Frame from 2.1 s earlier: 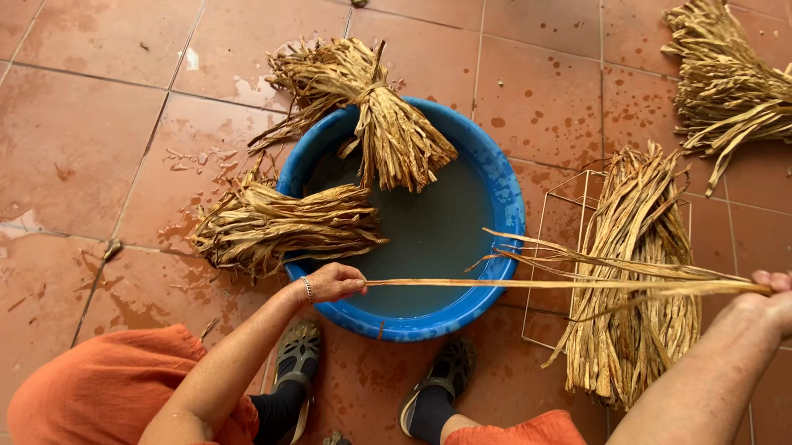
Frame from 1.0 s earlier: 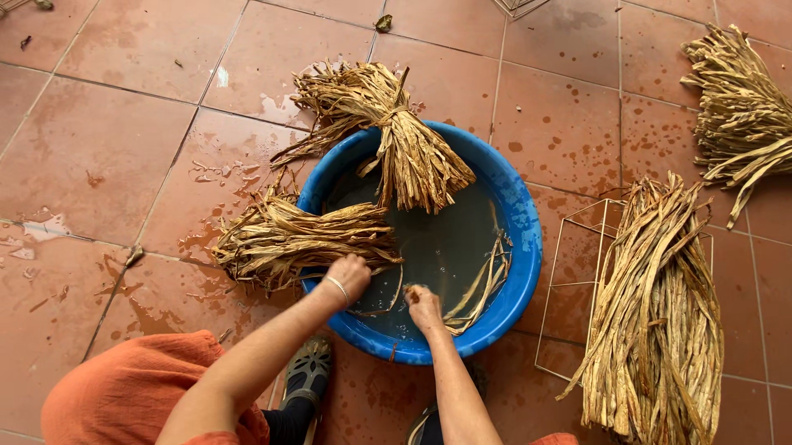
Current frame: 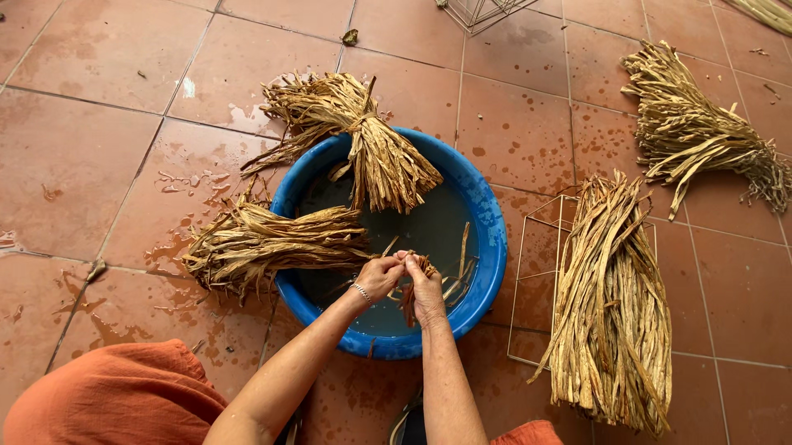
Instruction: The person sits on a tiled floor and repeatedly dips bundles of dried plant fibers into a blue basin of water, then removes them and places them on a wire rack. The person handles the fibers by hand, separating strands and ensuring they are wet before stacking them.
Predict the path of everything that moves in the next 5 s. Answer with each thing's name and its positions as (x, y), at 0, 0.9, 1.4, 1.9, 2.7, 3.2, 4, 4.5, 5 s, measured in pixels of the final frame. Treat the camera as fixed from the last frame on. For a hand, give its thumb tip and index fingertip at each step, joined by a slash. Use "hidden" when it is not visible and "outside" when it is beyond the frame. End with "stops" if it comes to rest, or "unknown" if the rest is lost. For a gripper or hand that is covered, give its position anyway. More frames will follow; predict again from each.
handful of dried fiber strands: (418, 274) (474, 279) (509, 279) (453, 266) (444, 277) (440, 261) (491, 283) (531, 280) (565, 281)
left hand: (402, 265)/(403, 272) (406, 316)/(405, 331) (393, 324)/(387, 342) (346, 312)/(351, 306) (349, 237)/(349, 230) (424, 259)/(415, 259) (444, 323)/(437, 327) (418, 344)/(413, 346) (366, 330)/(368, 330)
right hand: (410, 260)/(403, 259) (515, 251)/(506, 250) (566, 258)/(558, 254) (435, 256)/(431, 254) (406, 262)/(403, 262) (438, 243)/(423, 242) (560, 257)/(549, 254) (608, 266)/(605, 259) (678, 281)/(673, 275)

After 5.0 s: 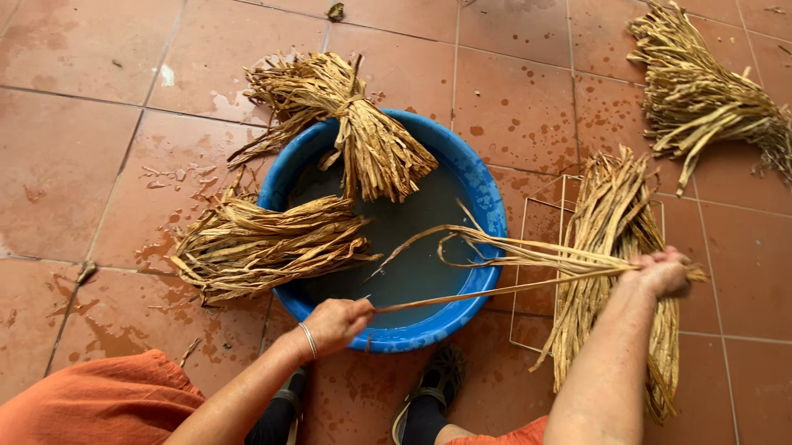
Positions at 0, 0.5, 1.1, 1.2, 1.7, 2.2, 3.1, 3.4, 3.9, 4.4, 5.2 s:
handful of dried fiber strands: (563, 262) (477, 266) (451, 263) (449, 261) (424, 256) (454, 254) (513, 271) (462, 264) (440, 289) (423, 256) (442, 256)
left hand: (364, 317)/(366, 317) (355, 291)/(350, 287) (335, 243)/(331, 238) (337, 228)/(332, 228) (402, 267)/(397, 256) (435, 270)/(437, 282) (386, 306)/(383, 310) (362, 306)/(365, 295) (356, 258)/(350, 254) (403, 254)/(401, 258) (426, 272)/(431, 286)
right hand: (679, 257)/(673, 252) (438, 241)/(433, 237) (408, 249)/(411, 250) (400, 245)/(406, 247) (428, 231)/(419, 226) (472, 232)/(461, 236) (589, 248)/(580, 243) (501, 221)/(497, 217) (397, 275)/(395, 269) (419, 236)/(413, 235) (454, 236)/(452, 237)

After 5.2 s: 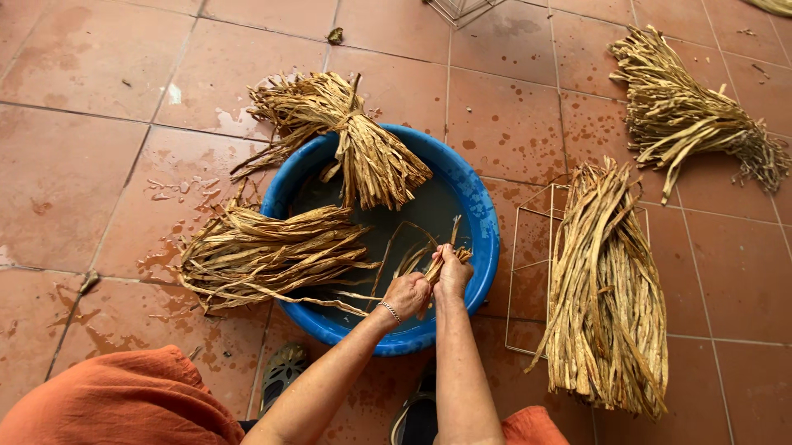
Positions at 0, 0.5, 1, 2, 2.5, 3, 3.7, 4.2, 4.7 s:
handful of dried fiber strands: (436, 263) (472, 285) (510, 281) (437, 297) (417, 278) (422, 275) (433, 264) (465, 281) (501, 278)
left hand: (421, 278)/(426, 292) (413, 318)/(413, 333) (364, 318)/(363, 335) (338, 269)/(339, 268) (362, 265)/(358, 266) (410, 270)/(409, 270) (418, 268)/(422, 271) (425, 308)/(423, 315) (400, 326)/(397, 335)
right hand: (448, 244)/(445, 246) (523, 251)/(520, 250) (594, 262)/(595, 261) (399, 283)/(394, 278) (415, 249)/(406, 252) (427, 249)/(419, 245) (429, 245)/(425, 246) (513, 250)/(505, 250) (562, 265)/(567, 257)

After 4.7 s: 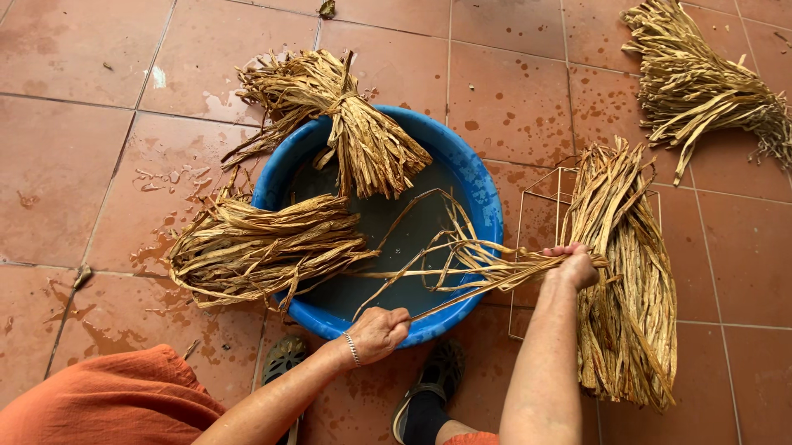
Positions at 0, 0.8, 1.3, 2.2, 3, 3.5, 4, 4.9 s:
handful of dried fiber strands: (507, 268) (455, 257) (443, 264) (445, 246) (497, 266) (459, 255) (416, 273) (461, 269)
left hand: (405, 320)/(401, 328) (357, 305)/(352, 298) (337, 254)/(337, 252) (429, 250)/(424, 255) (389, 310)/(386, 309) (350, 263)/(350, 260) (372, 257)/(370, 258) (431, 287)/(423, 291)
right hand: (570, 252)/(576, 245) (420, 240)/(420, 237) (407, 253)/(408, 255) (439, 228)/(435, 232) (560, 243)/(560, 238) (428, 228)/(431, 229) (408, 246)/(408, 247) (499, 231)/(489, 236)

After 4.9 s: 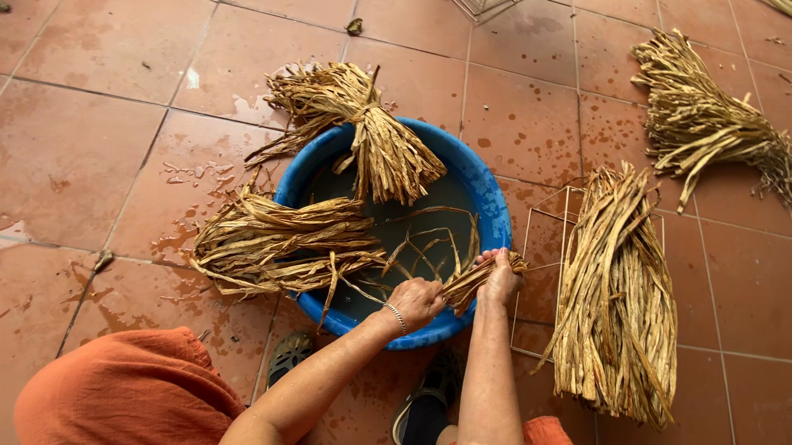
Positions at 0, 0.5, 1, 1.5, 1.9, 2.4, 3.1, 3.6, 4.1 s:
handful of dried fiber strands: (468, 281) (511, 287) (462, 274) (443, 296) (425, 284) (427, 277) (449, 279) (497, 283) (551, 279)
left hand: (438, 296)/(430, 300) (394, 315)/(388, 318) (357, 277)/(354, 279) (337, 261)/(337, 262) (375, 276)/(374, 278) (413, 259)/(410, 263) (421, 292)/(422, 297) (406, 323)/(403, 335) (357, 313)/(360, 320)
right hand: (506, 247)/(496, 251) (577, 270)/(571, 268) (474, 234)/(475, 233) (387, 285)/(388, 283) (428, 249)/(424, 247) (422, 251)/(418, 241) (475, 249)/(473, 249) (553, 257)/(550, 254) (624, 270)/(641, 274)

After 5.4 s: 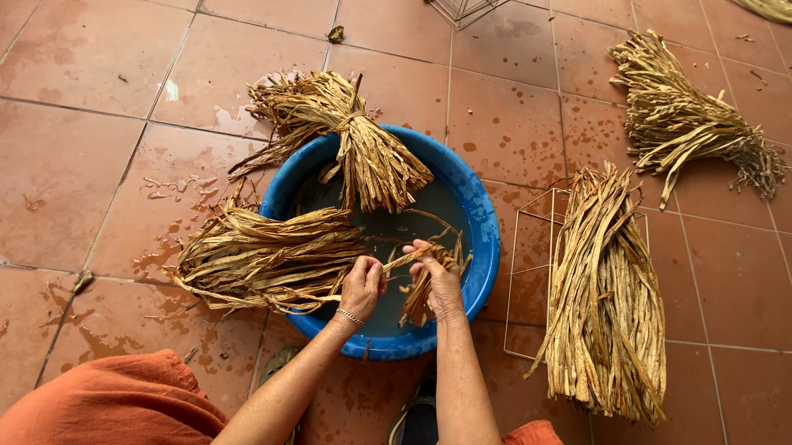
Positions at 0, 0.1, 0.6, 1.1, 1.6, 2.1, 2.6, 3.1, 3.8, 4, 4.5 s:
handful of dried fiber strands: (427, 279) (424, 279) (421, 277) (440, 272) (497, 281) (536, 266) (445, 285) (419, 288) (413, 286) stops
left hand: (378, 264)/(379, 269) (381, 263)/(383, 270) (415, 258)/(415, 262) (420, 286)/(420, 294) (390, 326)/(386, 330) (355, 320)/(362, 309) (343, 275)/(341, 274) (378, 286)/(387, 270) (383, 288)/(391, 280) (396, 271)/(397, 273) (395, 270)/(398, 277)
right hand: (420, 251)/(414, 243) (428, 249)/(422, 240) (419, 253)/(414, 246) (454, 248)/(448, 249) (559, 260)/(568, 256) (647, 238)/(635, 240) (442, 258)/(443, 254) (414, 252)/(407, 251) (415, 254)/(410, 253) (407, 257)/(409, 253) (406, 258)/(404, 252)

